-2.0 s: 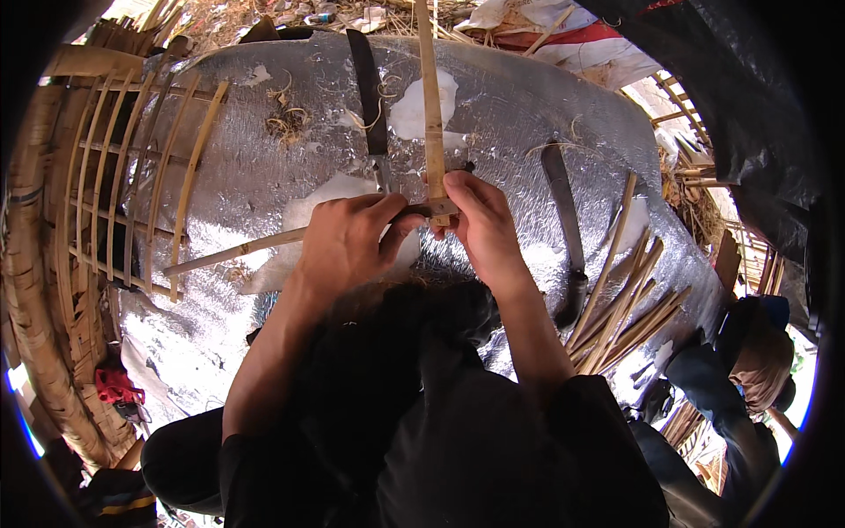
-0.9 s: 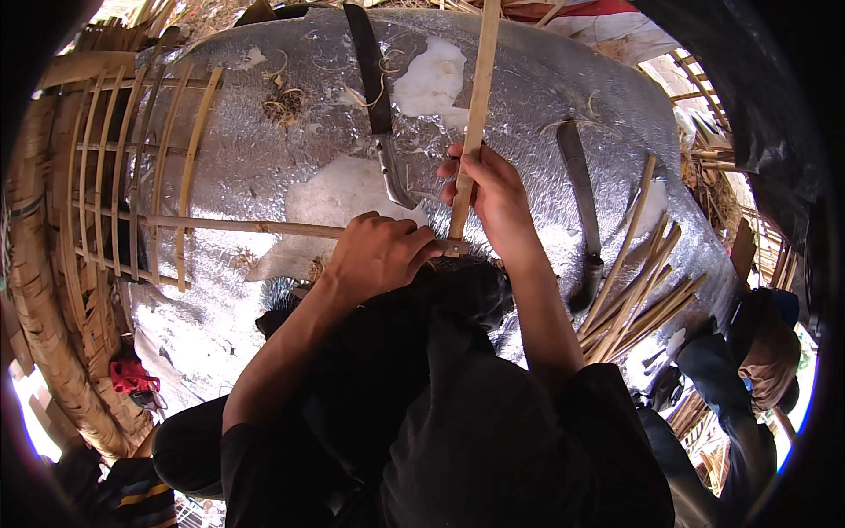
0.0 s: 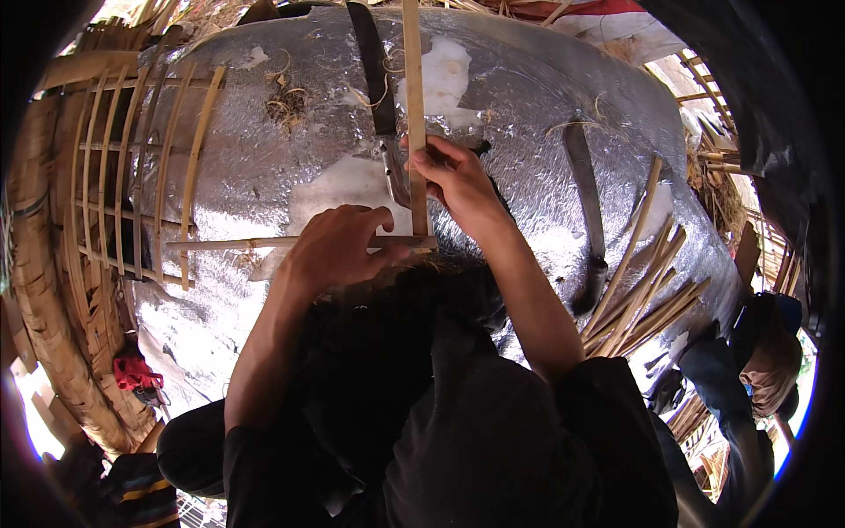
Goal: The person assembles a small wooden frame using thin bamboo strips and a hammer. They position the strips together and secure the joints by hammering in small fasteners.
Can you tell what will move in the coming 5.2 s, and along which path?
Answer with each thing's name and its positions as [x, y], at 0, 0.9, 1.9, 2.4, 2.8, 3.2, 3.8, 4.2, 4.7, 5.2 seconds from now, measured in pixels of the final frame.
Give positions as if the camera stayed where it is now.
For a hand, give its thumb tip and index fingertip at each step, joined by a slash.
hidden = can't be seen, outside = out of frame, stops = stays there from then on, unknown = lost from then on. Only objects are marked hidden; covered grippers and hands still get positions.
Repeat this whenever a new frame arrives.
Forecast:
short darker bamboo strip: [293, 242] [310, 222] [317, 223] stops
curved pale bamboo strip: [634, 240] [634, 247] [530, 147] [350, 175] [338, 191] [328, 190] [317, 193] stops
left hand: [403, 253]/[383, 236] [398, 231]/[386, 209] [364, 215]/[367, 206] [214, 167]/[199, 160] [358, 192]/[349, 190] [347, 186]/[336, 188] [332, 193]/[317, 196] [330, 193]/[311, 195] [335, 198]/[317, 193] [342, 199]/[326, 192]
right hand: [413, 154]/[404, 145] [618, 260]/[626, 258] [630, 134]/[604, 110] [411, 172]/[391, 171] [431, 212]/[420, 219] [459, 196]/[462, 177] [433, 189]/[431, 180] [429, 194]/[429, 187] stops

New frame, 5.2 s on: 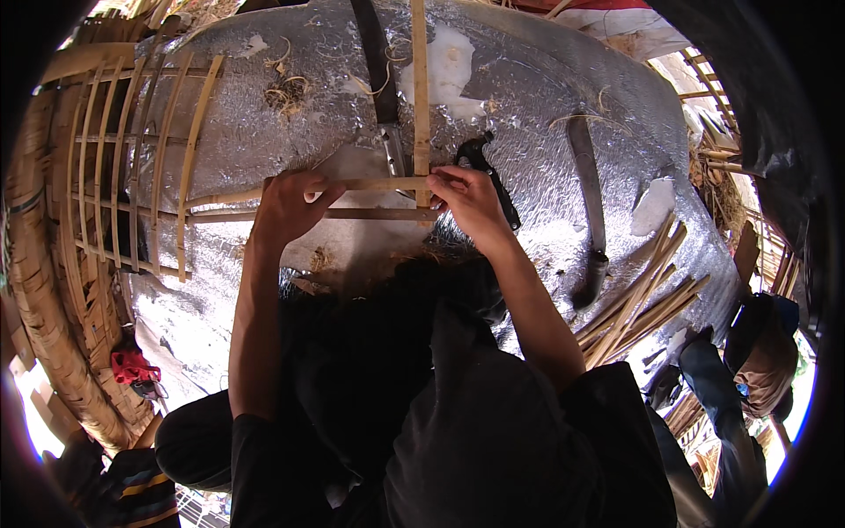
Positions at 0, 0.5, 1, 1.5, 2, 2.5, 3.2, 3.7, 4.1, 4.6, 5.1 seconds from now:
short darker bamboo strip: [325, 214] [325, 214] [304, 211] [307, 214] [310, 223] [315, 238] stops
curved pale bamboo strip: [317, 185] [313, 186] [311, 188] [310, 172] [308, 169] [312, 190] [404, 77] [322, 125] [445, 177] [386, 167] [343, 143]
left hand: [341, 189]/[324, 182] [298, 167]/[279, 159] [262, 213]/[258, 209] [268, 222]/[257, 211] [262, 228]/[263, 221] [268, 229]/[252, 235] [278, 175]/[270, 173] [337, 136]/[347, 132] [407, 212]/[393, 204] [327, 189]/[311, 189] [250, 161]/[224, 151]
right hand: [428, 179]/[426, 178] [427, 175]/[424, 175] [424, 183]/[426, 173] [423, 156]/[428, 151] [416, 153]/[426, 156] [425, 181]/[439, 184] [439, 218]/[447, 212] [421, 226]/[427, 215] [524, 127]/[509, 120] [535, 145]/[521, 139] [486, 162]/[480, 168]

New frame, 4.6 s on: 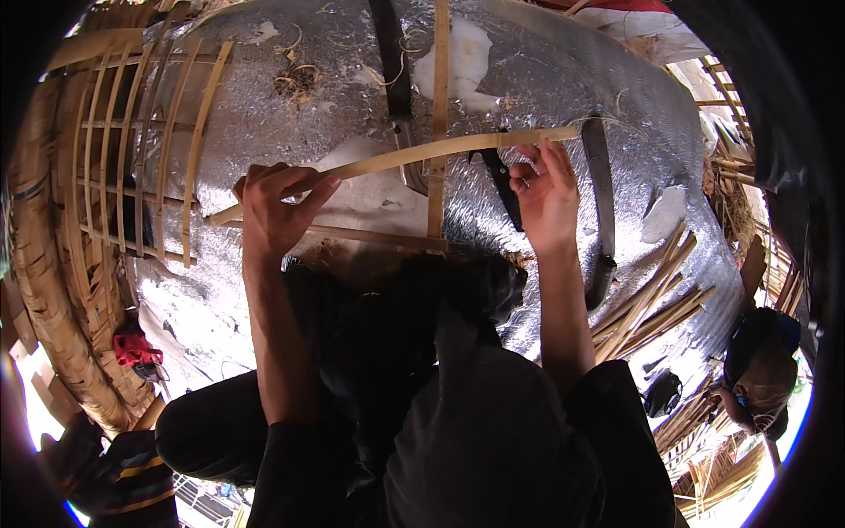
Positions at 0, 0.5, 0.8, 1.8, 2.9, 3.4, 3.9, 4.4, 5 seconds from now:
long wide bamboo strip: [440, 112] [440, 112] [440, 112] [433, 115] [441, 112] [458, 98] stops
short darker bamboo strip: [325, 231] [325, 231] [325, 231] [315, 237] [302, 218] [300, 216] [318, 199] [327, 191] [335, 191]
curved pale bamboo strip: [396, 158] [352, 133] [336, 126] [316, 184] [323, 207] [345, 128] [491, 100] [566, 141] [566, 141]
left hand: [335, 181]/[318, 180] [257, 151]/[231, 140] [263, 176]/[240, 173] [244, 215]/[245, 212] [232, 211]/[238, 207] [232, 211]/[230, 202] [244, 190]/[243, 176] [261, 178]/[265, 174] [265, 181]/[266, 175]
right hand: [550, 145]/[535, 138] [498, 161]/[492, 166] [467, 144]/[460, 143] [431, 161]/[432, 158] [434, 196]/[456, 199] [491, 151]/[490, 163] [503, 249]/[507, 253] [618, 296]/[622, 298] [673, 307]/[669, 304]

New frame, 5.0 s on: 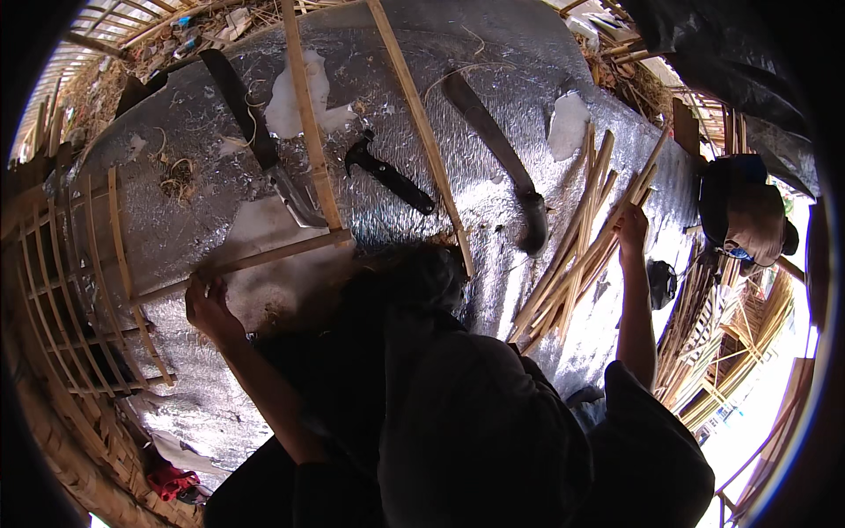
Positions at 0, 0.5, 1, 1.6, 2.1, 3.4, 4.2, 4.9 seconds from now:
long wide bamboo strip: [308, 116] [308, 116] [308, 116] [308, 116] [308, 116] [300, 131] stops
curved pale bamboo strip: [623, 214] [457, 138] [247, 220] [223, 218] [215, 216] [218, 229] stops
left hand: [196, 277]/[196, 271] [179, 292]/[176, 298] [172, 262]/[177, 247] [174, 245]/[173, 238] [181, 238]/[168, 248] [255, 213]/[247, 213] [248, 250]/[230, 237] [235, 248]/[207, 224]
right hand: [625, 205]/[620, 204] [530, 113]/[521, 109] [294, 212]/[290, 215] [334, 170]/[337, 165] [331, 184]/[337, 177] [320, 184]/[325, 176] [317, 185]/[320, 181] [319, 179]/[327, 178]

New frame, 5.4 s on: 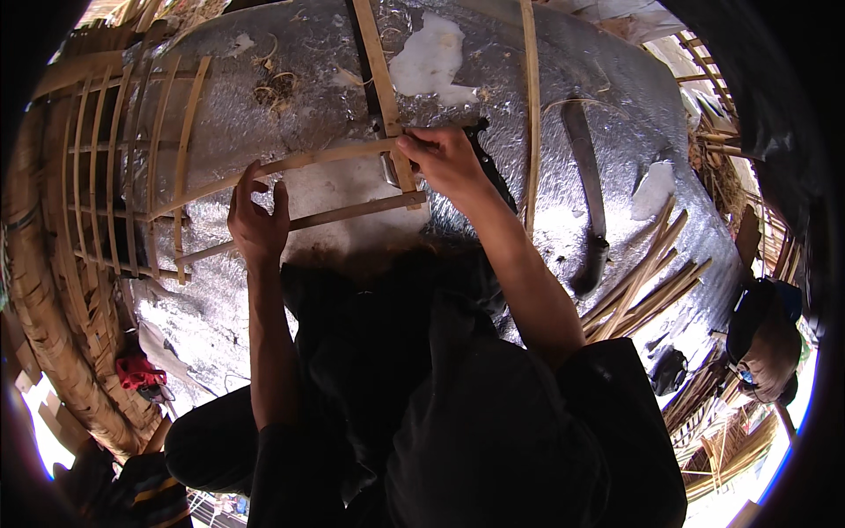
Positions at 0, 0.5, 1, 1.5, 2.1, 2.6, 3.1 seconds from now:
short darker bamboo strip: [304, 222] [272, 234] [282, 226] [280, 224] [279, 212] stops
left hand: [280, 185]/[260, 161] [357, 161]/[350, 136] [363, 152]/[362, 138] [365, 156]/[368, 138] [372, 156]/[374, 137] stops
right hand: [398, 141]/[396, 142] [392, 141]/[399, 138] [383, 140]/[392, 131] [385, 158]/[396, 140] [392, 160]/[403, 148] [392, 158]/[403, 149] [394, 145]/[401, 143]

